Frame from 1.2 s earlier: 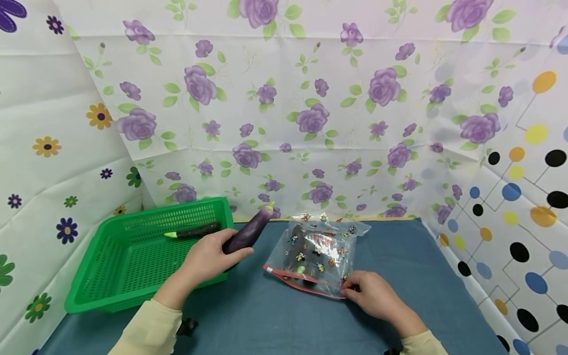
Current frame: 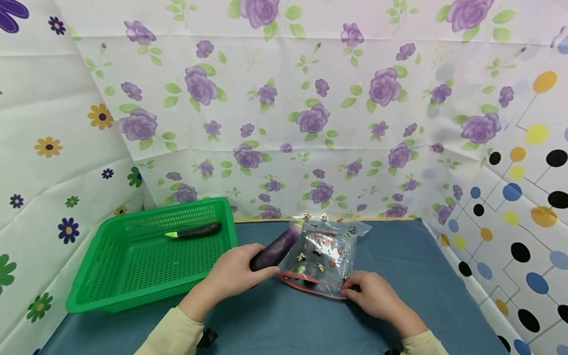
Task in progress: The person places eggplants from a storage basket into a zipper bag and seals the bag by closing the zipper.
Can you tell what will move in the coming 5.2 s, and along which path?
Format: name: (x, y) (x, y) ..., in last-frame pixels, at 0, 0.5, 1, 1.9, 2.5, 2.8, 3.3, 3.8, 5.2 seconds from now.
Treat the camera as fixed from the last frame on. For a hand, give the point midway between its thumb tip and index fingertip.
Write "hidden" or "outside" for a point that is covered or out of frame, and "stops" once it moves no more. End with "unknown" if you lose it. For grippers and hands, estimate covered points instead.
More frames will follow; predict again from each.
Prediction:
purple eggplant: (275, 250) (283, 258) (286, 265) (295, 285) (297, 297) (297, 300) (297, 301) (297, 298) (298, 291)
left hand: (272, 261) (277, 270) (280, 278) (283, 298) (285, 308) (286, 310) (285, 310) (284, 307) (285, 291)

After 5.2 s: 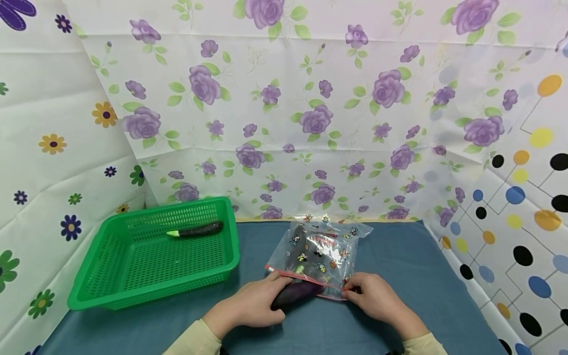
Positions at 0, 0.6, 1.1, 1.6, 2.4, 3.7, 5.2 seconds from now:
purple eggplant: (299, 292) (300, 293) (300, 292) (301, 290) (305, 291) (309, 289) (316, 287)
left hand: (286, 291) (292, 297) (292, 296) (287, 288) (293, 297) (296, 298) (298, 307)

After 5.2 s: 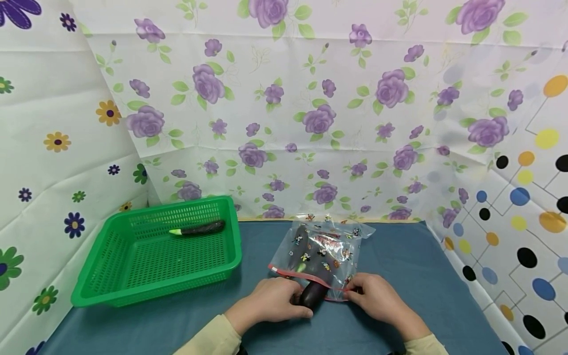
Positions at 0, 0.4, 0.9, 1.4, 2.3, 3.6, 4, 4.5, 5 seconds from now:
purple eggplant: (318, 287) (320, 285) (322, 280) (323, 278) (326, 274) (329, 270) stops
left hand: (300, 307) (302, 306) (303, 302) (306, 299) (309, 295) (309, 292) (303, 290) (298, 261) (279, 244)

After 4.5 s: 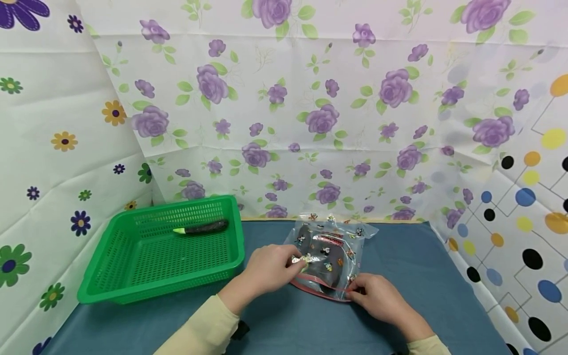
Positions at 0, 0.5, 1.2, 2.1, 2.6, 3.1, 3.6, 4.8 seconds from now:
dark slim eggplant with green stem: (204, 229) (204, 229) (204, 229) (204, 229) (204, 229) (204, 229) (215, 223) (216, 224)
left hand: (301, 260) (281, 243) (255, 224) (223, 217) (214, 216) (210, 215) (209, 218) (207, 230)

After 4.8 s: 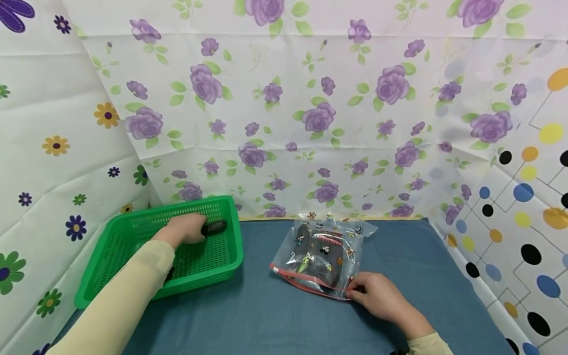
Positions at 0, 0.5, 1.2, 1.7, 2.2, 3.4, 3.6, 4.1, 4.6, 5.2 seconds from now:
dark slim eggplant with green stem: (210, 229) (208, 232) (210, 236) (211, 234) (212, 231) (215, 217) (217, 216) (225, 215) (228, 212) (248, 223)
left hand: (205, 231) (200, 237) (200, 240) (202, 238) (206, 236) (213, 225) (215, 224) (221, 220) (227, 216) (243, 222)

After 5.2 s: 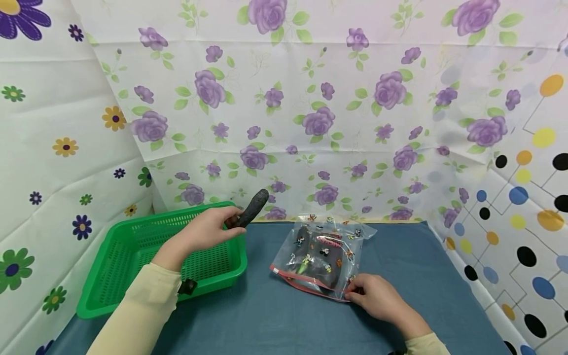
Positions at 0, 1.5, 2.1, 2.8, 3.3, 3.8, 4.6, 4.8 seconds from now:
dark slim eggplant with green stem: (249, 213) (283, 250) (294, 268) (304, 285) (309, 293) (311, 301) (317, 304) (319, 303)
left hand: (244, 223) (275, 260) (284, 277) (296, 292) (297, 302) (298, 308) (305, 308) (306, 309)

